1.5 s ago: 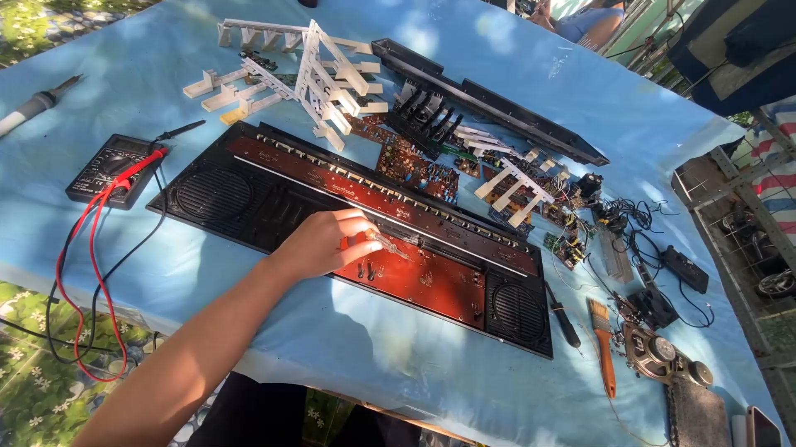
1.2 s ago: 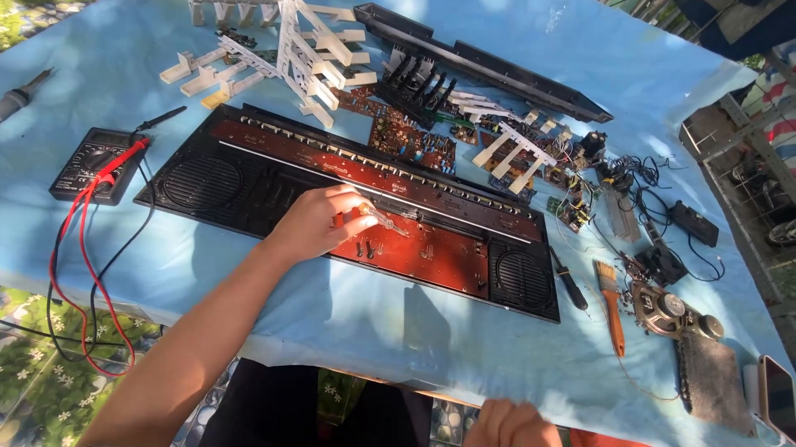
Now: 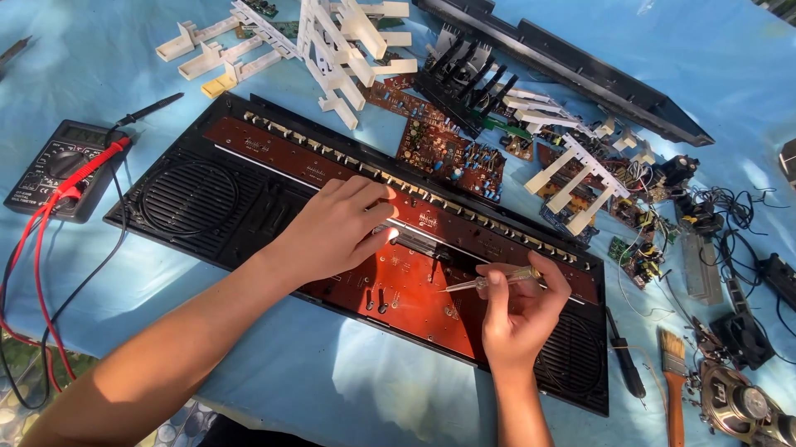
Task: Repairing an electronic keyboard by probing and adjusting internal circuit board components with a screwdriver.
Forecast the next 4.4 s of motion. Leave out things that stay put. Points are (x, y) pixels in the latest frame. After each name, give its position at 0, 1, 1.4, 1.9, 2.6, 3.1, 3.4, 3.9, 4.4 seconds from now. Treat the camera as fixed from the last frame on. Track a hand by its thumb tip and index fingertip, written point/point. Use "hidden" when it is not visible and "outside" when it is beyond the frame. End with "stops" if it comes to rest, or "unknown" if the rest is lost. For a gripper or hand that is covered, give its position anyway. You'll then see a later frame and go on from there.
clear-handled tester screwdriver: (490, 281) (486, 271) (491, 289) (525, 324) (521, 330) (507, 300) (534, 335) (532, 328) (519, 327)
left hand: (388, 234)/(386, 219) (393, 237)/(407, 224) (395, 237)/(405, 228) (393, 240)/(408, 225) (393, 241)/(406, 226) (392, 240)/(404, 229) stops
right hand: (497, 275)/(529, 261) (519, 268)/(527, 253) (533, 278)/(529, 246) (572, 302)/(558, 277) (568, 306)/(555, 284) (527, 287)/(542, 289) (553, 302)/(542, 329) (531, 298)/(531, 280) (536, 329)/(514, 317)

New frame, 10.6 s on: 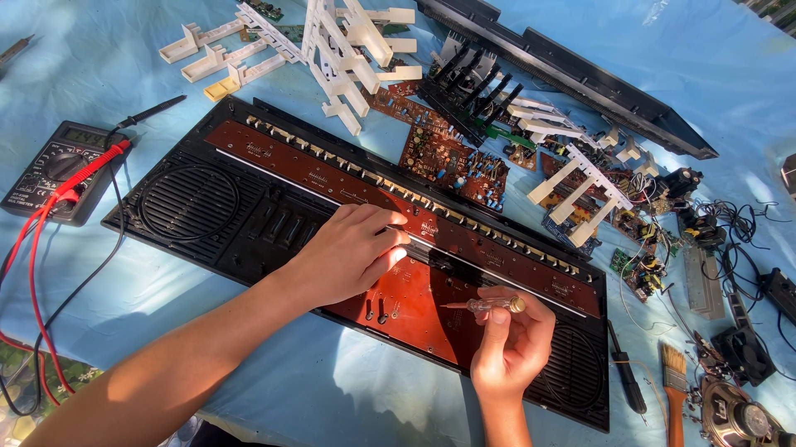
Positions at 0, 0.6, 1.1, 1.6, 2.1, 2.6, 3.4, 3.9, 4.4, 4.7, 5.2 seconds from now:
clear-handled tester screwdriver: (484, 305) (484, 305) (483, 306) (483, 305) (483, 305) (484, 305) (498, 288) (499, 286) (515, 286) stops
right hand: (502, 312)/(508, 300) (501, 313)/(508, 300) (500, 311)/(508, 300) (500, 312)/(507, 299) (501, 313)/(508, 298) (501, 313)/(507, 299) (515, 305)/(524, 286) (522, 297)/(528, 285) (538, 290)/(543, 282) (539, 291)/(545, 282) (519, 289)/(534, 292)

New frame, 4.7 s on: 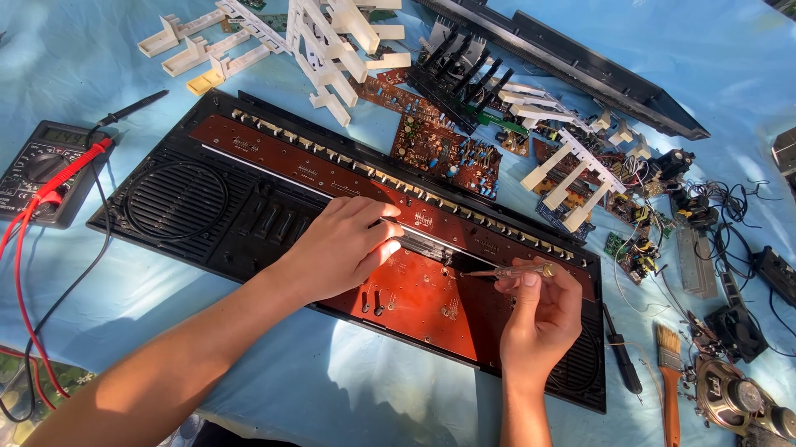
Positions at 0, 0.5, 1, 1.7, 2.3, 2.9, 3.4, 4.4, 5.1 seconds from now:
clear-handled tester screwdriver: (509, 272) (504, 274) (500, 276) (495, 278) (493, 277) (514, 270) (636, 331) outside (599, 317)
right hand: (533, 276)/(539, 267) (512, 274)/(528, 277) (500, 268)/(520, 277) (493, 273)/(512, 274) (493, 274)/(506, 273) (527, 274)/(525, 258) (664, 330)/(656, 333) outside (608, 292)/(618, 282)

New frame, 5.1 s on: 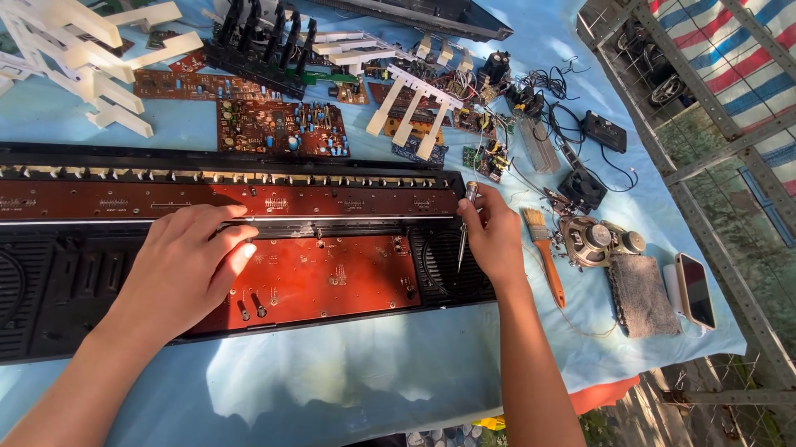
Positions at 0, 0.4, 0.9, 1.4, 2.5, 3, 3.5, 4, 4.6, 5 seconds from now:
clear-handled tester screwdriver: (465, 226) (468, 195) (481, 180) (471, 181) (485, 180) (472, 178) (469, 177) (468, 177) (471, 185) (474, 189)
right hand: (463, 202)/(470, 190) (472, 176)/(487, 164) (494, 182)/(505, 170) (485, 182)/(492, 169) (497, 181)/(503, 170) (475, 179)/(480, 169) (468, 177)/(469, 165) (473, 179)/(476, 163) (482, 181)/(487, 179) (499, 178)/(503, 184)

